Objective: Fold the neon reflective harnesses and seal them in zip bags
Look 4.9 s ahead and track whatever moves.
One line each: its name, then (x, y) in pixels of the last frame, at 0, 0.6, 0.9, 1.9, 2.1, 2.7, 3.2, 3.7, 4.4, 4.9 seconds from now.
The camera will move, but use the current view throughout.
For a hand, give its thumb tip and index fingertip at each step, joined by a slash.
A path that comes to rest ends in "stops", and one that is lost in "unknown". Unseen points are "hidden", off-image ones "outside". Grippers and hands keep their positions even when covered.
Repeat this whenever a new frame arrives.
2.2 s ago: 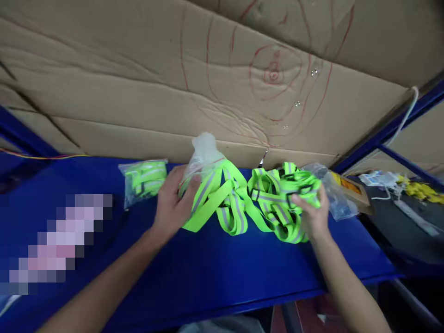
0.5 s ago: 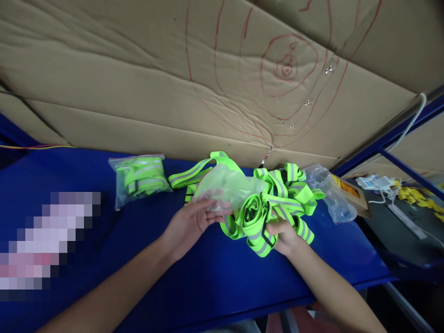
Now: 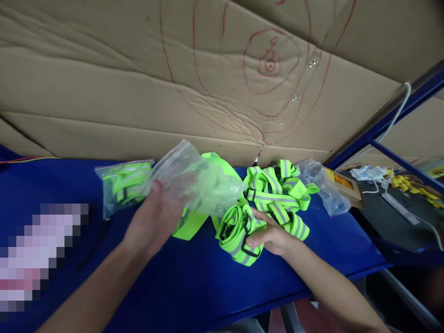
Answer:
clear zip bag: (194, 180) (171, 205) (193, 210) (194, 218) (194, 214) (196, 214) (198, 224) (190, 232) (204, 266) (198, 262)
rolled neon reflective harness: (240, 234) (231, 266) (251, 239) (246, 233) (241, 223) (234, 220) (240, 221) (228, 225) (204, 273) (199, 268)
left hand: (164, 177)/(186, 172) (141, 192)/(170, 164) (209, 235)/(196, 179) (231, 239)/(240, 210) (230, 231)/(234, 205) (226, 232)/(233, 203) (243, 236)/(239, 206) (233, 228)/(232, 203) (218, 231)/(221, 217) (207, 216)/(205, 216)
right hand: (248, 244)/(235, 209) (243, 276)/(222, 253) (266, 253)/(244, 216) (235, 232)/(242, 213) (239, 239)/(239, 207) (234, 229)/(244, 208) (236, 227)/(245, 210) (226, 251)/(220, 233) (231, 248)/(237, 246) (240, 224)/(242, 234)

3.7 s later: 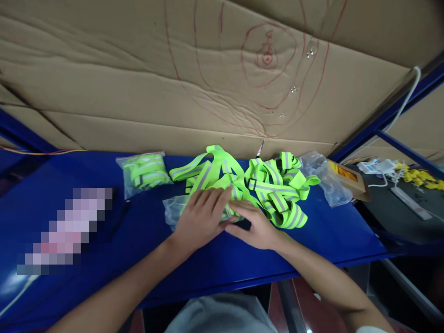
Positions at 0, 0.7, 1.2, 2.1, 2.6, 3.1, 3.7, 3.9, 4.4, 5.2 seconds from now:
clear zip bag: (194, 213) (205, 241) (201, 237) (206, 233) (208, 232) (203, 229) (206, 234) (206, 230) (210, 231) (211, 233)
rolled neon reflective harness: (228, 209) (206, 246) (201, 242) (204, 238) (207, 237) (201, 233) (204, 239) (204, 236) (208, 237) (209, 239)
left hand: (233, 213)/(231, 190) (218, 212)/(221, 202) (208, 199)/(207, 201) (211, 201)/(221, 203) (208, 194)/(216, 199) (207, 189)/(213, 197) (210, 193)/(210, 202) (204, 191)/(206, 201) (207, 193)/(209, 200) (213, 198)/(211, 203)
right hand: (225, 230)/(220, 215) (229, 228)/(234, 227) (237, 207)/(240, 217) (241, 219)/(245, 220) (240, 208)/(240, 210) (240, 208)/(240, 216) (236, 213)/(234, 205) (235, 217)/(241, 224) (237, 214)/(243, 218) (236, 216)/(240, 219)

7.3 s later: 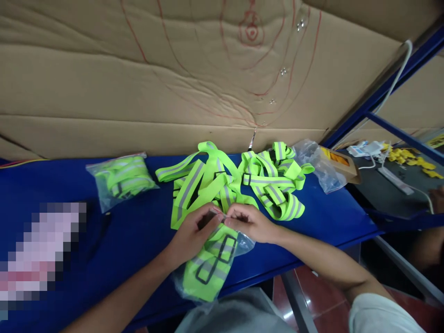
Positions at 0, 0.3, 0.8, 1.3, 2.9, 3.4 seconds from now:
clear zip bag: (212, 259) (213, 259) (221, 214) (169, 166) (176, 197) (176, 197)
rolled neon reflective harness: (210, 264) (211, 264) (218, 219) (169, 168) (176, 197) (176, 197)
neon reflective harness with black buckle: (207, 182) (207, 182) (207, 182) (207, 182) (233, 144) (235, 142)
left hand: (224, 217)/(223, 221) (221, 213)/(220, 226) (217, 233)/(210, 194) (179, 186)/(174, 169) (175, 122)/(171, 113) (215, 151)/(206, 127)
right hand: (222, 224)/(230, 226) (224, 223)/(229, 227) (277, 186)/(265, 186) unknown

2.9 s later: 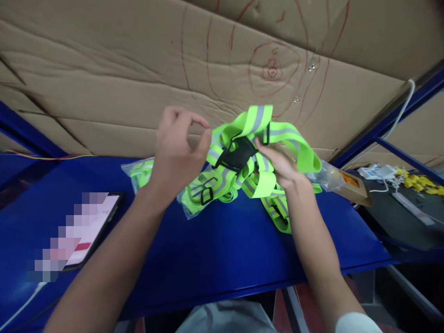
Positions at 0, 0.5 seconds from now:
left hand: (210, 135)/(208, 129) (236, 160)/(232, 141)

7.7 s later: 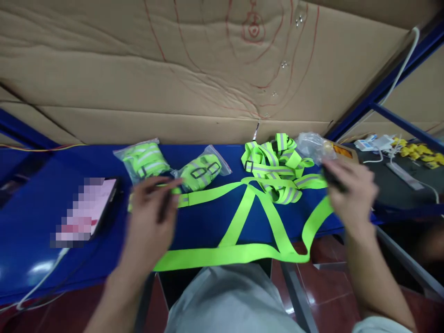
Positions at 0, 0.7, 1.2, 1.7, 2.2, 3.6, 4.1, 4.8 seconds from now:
neon reflective harness with black buckle: (243, 220) (229, 211) (228, 214) (236, 200) (229, 186) (223, 183) (219, 185) (226, 179)
right hand: (331, 177)/(328, 159) (246, 177)/(228, 169) (238, 182)/(224, 174) (253, 151)/(244, 123) (251, 110)/(232, 99) (219, 140)/(216, 118) (239, 113)/(230, 116) (240, 99)/(226, 93)

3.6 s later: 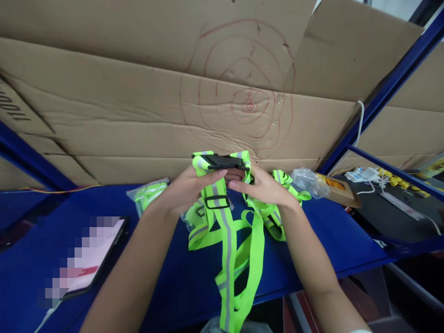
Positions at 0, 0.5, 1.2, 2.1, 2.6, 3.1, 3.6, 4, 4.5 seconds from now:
neon reflective harness with black buckle: (231, 222) (228, 223) (233, 217) (227, 214) (228, 224) (243, 217) (239, 222) (244, 216) (239, 214)
left hand: (230, 172)/(237, 170) (228, 170)/(229, 178) (241, 176)/(238, 167) (245, 178)/(238, 162) (252, 191)/(256, 181) (260, 189)/(267, 192) (246, 189)/(250, 180) (243, 212)/(252, 191) (238, 167)/(230, 155)
right hand: (229, 185)/(225, 167) (243, 165)/(236, 164) (244, 155)/(232, 147) (235, 166)/(225, 170) (240, 189)/(230, 154) (251, 172)/(250, 138) (244, 170)/(249, 151) (252, 155)/(255, 151) (237, 165)/(237, 140)

